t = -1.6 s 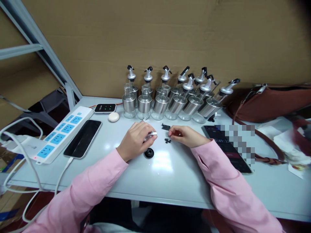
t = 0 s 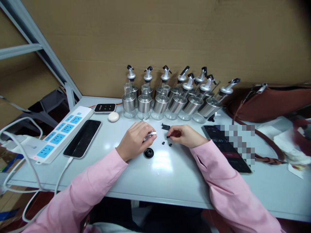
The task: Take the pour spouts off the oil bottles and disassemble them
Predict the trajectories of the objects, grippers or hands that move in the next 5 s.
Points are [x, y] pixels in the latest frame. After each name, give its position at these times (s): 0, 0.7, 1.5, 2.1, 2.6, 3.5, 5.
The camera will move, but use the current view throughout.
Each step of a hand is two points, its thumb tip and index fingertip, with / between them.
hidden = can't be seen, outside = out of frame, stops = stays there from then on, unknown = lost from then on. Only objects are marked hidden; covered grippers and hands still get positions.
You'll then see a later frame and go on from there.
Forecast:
silver spout body: [151, 135] [151, 135] [151, 135] [151, 135] [151, 135] [158, 132] [152, 136]
left hand: [155, 135]/[154, 135] [156, 135]/[154, 135] [156, 136]/[155, 135] [156, 135]/[155, 135] [156, 135]/[155, 135] [157, 135]/[156, 130] [151, 132]/[141, 137]
right hand: [170, 139]/[167, 138] [169, 148]/[166, 142] [167, 143]/[165, 141] [163, 148]/[161, 142] [169, 144]/[166, 142] [163, 129]/[160, 132] [157, 140]/[161, 145]

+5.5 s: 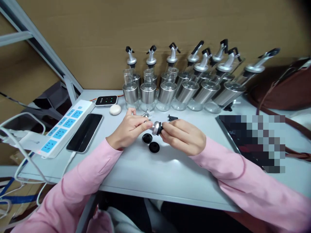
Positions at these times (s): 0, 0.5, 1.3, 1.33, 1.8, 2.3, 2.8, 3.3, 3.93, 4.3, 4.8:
silver spout body: [155, 128] [157, 127] [137, 115] [137, 115] [140, 117] [140, 117] [140, 117] [140, 117] [140, 117] [140, 117] hidden
black rubber stopper: [160, 129] [163, 129] [163, 134] [162, 135] [158, 137] stops
glass and steel oil bottle: [185, 93] [185, 93] [185, 93] [185, 93] [185, 93] [185, 93] [185, 93] [183, 95] [197, 120] [195, 128] [203, 129]
silver spout body: [202, 65] [202, 65] [202, 65] [202, 65] [202, 65] [202, 65] [202, 65] [200, 68] [188, 112] [182, 122] [169, 130]
black spout lever: [207, 52] [207, 52] [207, 52] [207, 52] [207, 52] [207, 52] [207, 52] [206, 57] [179, 111] [173, 120] [158, 128]
black rubber stopper: [198, 72] [198, 72] [198, 72] [198, 72] [198, 72] hidden hidden hidden hidden hidden [173, 132]
left hand: [154, 122]/[141, 132] [155, 127]/[154, 125] [138, 116]/[136, 116] [137, 116]/[135, 115] [138, 121]/[140, 117] [157, 149]/[163, 139] [157, 141]/[162, 138] [157, 140]/[161, 138] [155, 136]/[157, 128] [156, 136]/[165, 117] [154, 130]/[156, 127]
right hand: [162, 134]/[162, 141] [161, 134]/[164, 128] [166, 136]/[159, 133] [166, 137]/[158, 134] [177, 134]/[164, 130] [202, 94]/[199, 80] [197, 83]/[210, 60] [185, 85]/[197, 70] [182, 119]/[182, 104] [177, 129]/[176, 117] [167, 138]/[167, 122]

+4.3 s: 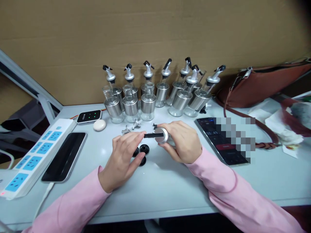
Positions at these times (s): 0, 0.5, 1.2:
glass and steel oil bottle: [175, 138] [182, 138] [178, 138]
silver spout body: [161, 135] [150, 145] [148, 143]
black spout lever: [153, 135] [140, 145] [137, 148]
left hand: [140, 152]/[144, 134] [137, 146]/[140, 142] [130, 148]/[132, 145]
right hand: [158, 143]/[156, 130] [150, 153]/[149, 136] [149, 152]/[148, 131]

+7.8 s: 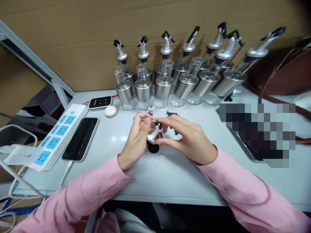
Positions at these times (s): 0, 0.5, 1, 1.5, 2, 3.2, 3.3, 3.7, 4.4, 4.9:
silver spout body: [153, 135] [159, 143] [159, 142] stops
black spout lever: [158, 126] [177, 120] [176, 121] [177, 121] [174, 121] stops
left hand: [152, 119]/[152, 121] [164, 147]/[161, 141] [160, 145]/[164, 142] [160, 143]/[163, 140] [159, 143]/[162, 140] [159, 141]/[163, 139] [158, 140]/[161, 138] [158, 141]/[163, 140] stops
right hand: [157, 142]/[153, 122] [187, 116]/[172, 120] [182, 115]/[177, 114] [181, 120]/[178, 122] [181, 121]/[176, 122] [176, 121]/[171, 122] [176, 121]/[171, 121] [178, 121]/[174, 116] stops

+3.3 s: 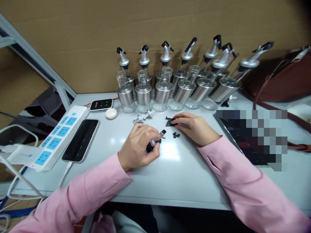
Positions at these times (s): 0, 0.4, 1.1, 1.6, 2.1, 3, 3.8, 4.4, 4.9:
silver spout body: [155, 141] [156, 143] [157, 144] [156, 143] [157, 145] [155, 138] [157, 134] stops
small black nozzle tip: [164, 132] [165, 134] [165, 135] [165, 135] [165, 136] [162, 133] [174, 127] [179, 130] [178, 130]
left hand: [157, 143]/[160, 140] [157, 144]/[161, 142] [159, 146]/[162, 143] [158, 145]/[163, 142] [158, 146]/[163, 144] [156, 142]/[160, 137] [155, 135]/[160, 131] [153, 136]/[161, 128] [153, 136]/[161, 128]
right hand: [175, 125]/[170, 125] [176, 125]/[173, 120] [175, 125]/[171, 120] [177, 124]/[171, 120] [177, 125]/[170, 117] [164, 134]/[161, 134] [176, 125]/[176, 133] [176, 131]/[179, 130] [176, 124]/[180, 131]

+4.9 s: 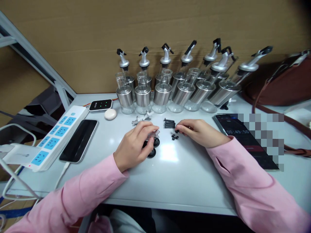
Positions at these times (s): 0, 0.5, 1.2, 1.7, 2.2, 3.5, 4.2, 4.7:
silver spout body: [155, 133] [151, 137] [156, 135] [158, 133] [159, 140] [153, 138] [146, 129] [137, 118]
black rubber stopper: hidden hidden hidden [163, 133] [165, 140] [160, 139] [158, 133] [172, 120]
left hand: [151, 138]/[159, 130] [153, 138]/[155, 133] [155, 136]/[158, 134] [153, 134]/[155, 131] [157, 142]/[152, 135] [150, 133]/[143, 136] [138, 116]/[135, 133] [140, 119]/[139, 118]
right hand: [175, 126]/[179, 133] [173, 124]/[173, 131] [162, 128]/[158, 128] [162, 132]/[168, 132] [159, 142]/[172, 139] [159, 144]/[168, 147] [164, 138]/[162, 142] [174, 125]/[174, 122]

